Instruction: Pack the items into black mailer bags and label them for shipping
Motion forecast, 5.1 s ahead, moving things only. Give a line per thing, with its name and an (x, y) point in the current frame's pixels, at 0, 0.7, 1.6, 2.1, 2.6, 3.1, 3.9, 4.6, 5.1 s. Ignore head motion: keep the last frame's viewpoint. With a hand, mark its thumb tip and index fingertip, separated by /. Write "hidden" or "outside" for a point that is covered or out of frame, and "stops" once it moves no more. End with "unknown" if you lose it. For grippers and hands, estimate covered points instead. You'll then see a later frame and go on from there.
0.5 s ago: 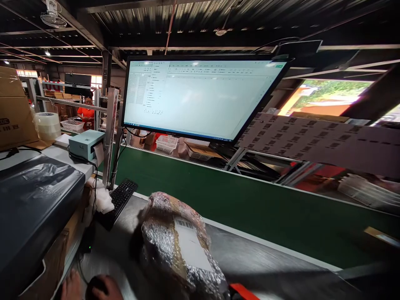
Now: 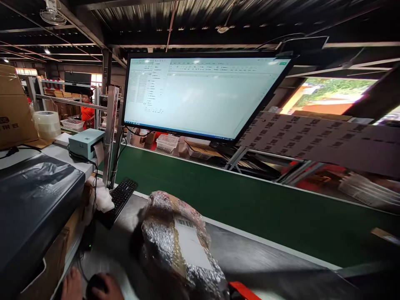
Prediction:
bubble-wrapped package with white label: (180, 247) (180, 247) (174, 240) (191, 233) (190, 231) (187, 230) (188, 233) (188, 237) (193, 235)
right hand: (94, 295)/(94, 275) (94, 295)/(94, 275) (131, 238)/(135, 226) (151, 239)/(152, 228) (197, 210)/(202, 207) (182, 215)/(187, 209) (183, 214)/(189, 208) (184, 217)/(189, 211) (186, 216)/(189, 209)

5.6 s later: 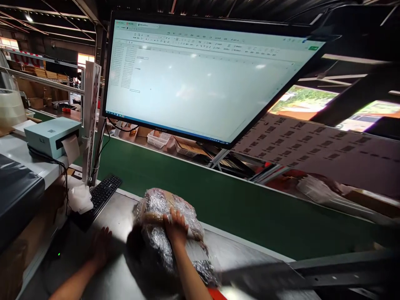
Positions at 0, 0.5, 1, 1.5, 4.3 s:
bubble-wrapped package with white label: (172, 233) (169, 232) (164, 229) (168, 230) (182, 222)
left hand: (110, 248)/(113, 232) (109, 246)/(111, 230) (109, 241)/(109, 227) (109, 242)/(110, 229) (190, 232)/(185, 219)
right hand: (166, 216)/(170, 209) (165, 215)/(171, 209) (165, 214)/(170, 209) (165, 215)/(170, 210) (202, 242)/(196, 238)

